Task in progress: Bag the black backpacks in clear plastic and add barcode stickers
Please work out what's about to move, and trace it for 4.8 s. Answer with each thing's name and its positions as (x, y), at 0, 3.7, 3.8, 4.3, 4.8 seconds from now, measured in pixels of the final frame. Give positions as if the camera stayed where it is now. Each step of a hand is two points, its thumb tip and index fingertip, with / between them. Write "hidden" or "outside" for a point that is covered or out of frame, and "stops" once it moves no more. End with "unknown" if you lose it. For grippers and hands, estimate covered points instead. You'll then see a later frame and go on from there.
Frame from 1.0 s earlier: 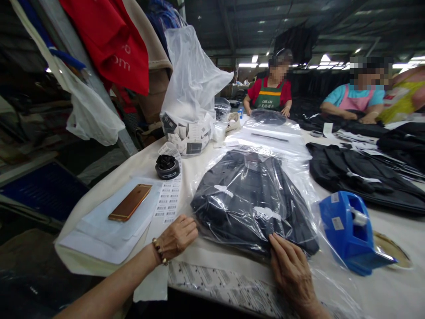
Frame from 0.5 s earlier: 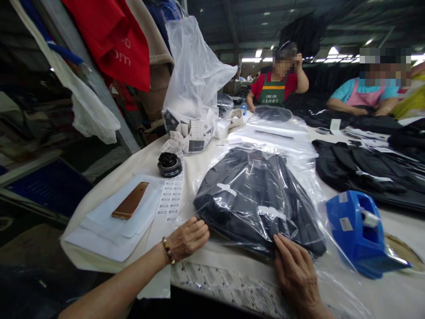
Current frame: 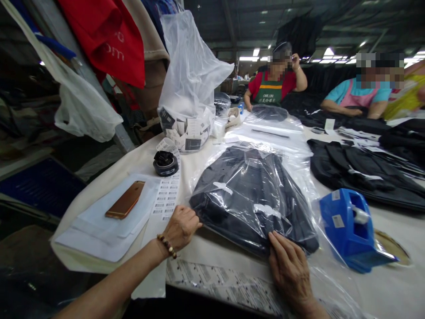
right hand: (273, 249)/(271, 232) (413, 246)/(398, 243) (418, 250)/(401, 247) (382, 273)/(375, 275) (278, 258)/(270, 259)

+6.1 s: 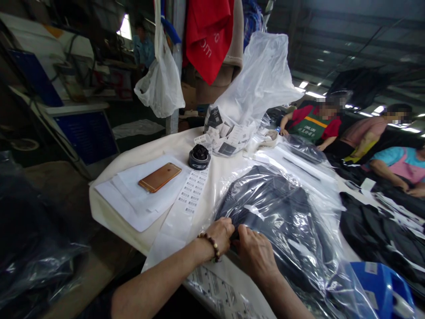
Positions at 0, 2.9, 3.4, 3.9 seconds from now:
black backpack in clear plastic bag: (282, 229) hidden (277, 240) (270, 236)

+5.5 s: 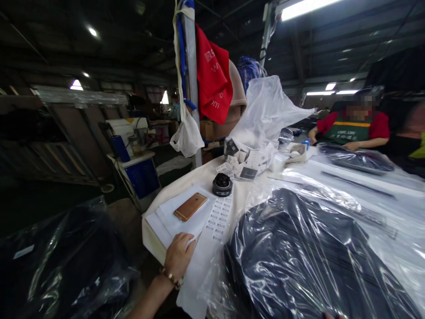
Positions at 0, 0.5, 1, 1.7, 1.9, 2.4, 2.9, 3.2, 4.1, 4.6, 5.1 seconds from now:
small white barcode sticker: hidden hidden hidden (221, 226) (220, 226) (229, 221) (244, 260) (268, 272) (321, 218) (313, 220) (315, 224)
left hand: (191, 241)/(194, 238) (213, 249)/(204, 234) (214, 241)/(214, 231) (217, 231)/(220, 221) (217, 231)/(220, 221) (211, 237)/(212, 227) (249, 247)/(243, 256) (269, 262)/(257, 268) (318, 217)/(311, 217) (312, 221)/(307, 221) (309, 221)/(306, 222)

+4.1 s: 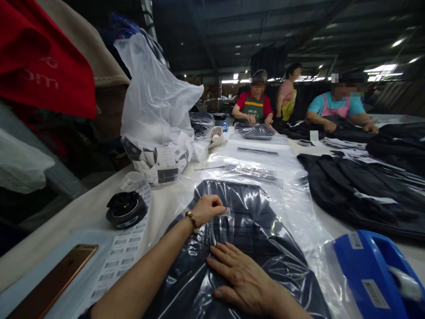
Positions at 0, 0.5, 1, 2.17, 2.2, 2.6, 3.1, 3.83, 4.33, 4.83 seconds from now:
left hand: (226, 209)/(221, 211) (228, 209)/(224, 211) (227, 209)/(225, 212) (227, 215)/(230, 214) (228, 218)/(231, 216) (228, 233)/(225, 216) (208, 258)/(209, 234) (213, 241)/(209, 220) (208, 272)/(205, 242) outside/(185, 304)
right hand: (216, 297)/(207, 261) (216, 294)/(208, 259) (216, 294)/(207, 259) (216, 293)/(206, 260) (215, 293)/(206, 260) (216, 293)/(206, 262) outside/(231, 281) outside/(231, 281) outside/(237, 276) (249, 280)/(251, 247)

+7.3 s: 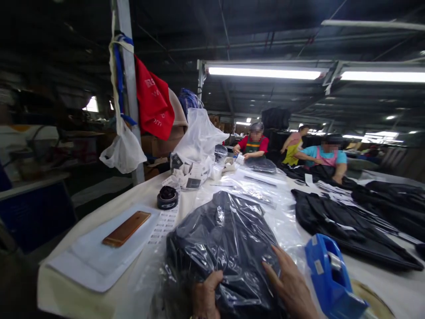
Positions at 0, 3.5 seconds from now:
black backpack in clear plastic bag: (226, 253) (231, 233)
left hand: (219, 271)/(218, 274) (203, 260)/(181, 262)

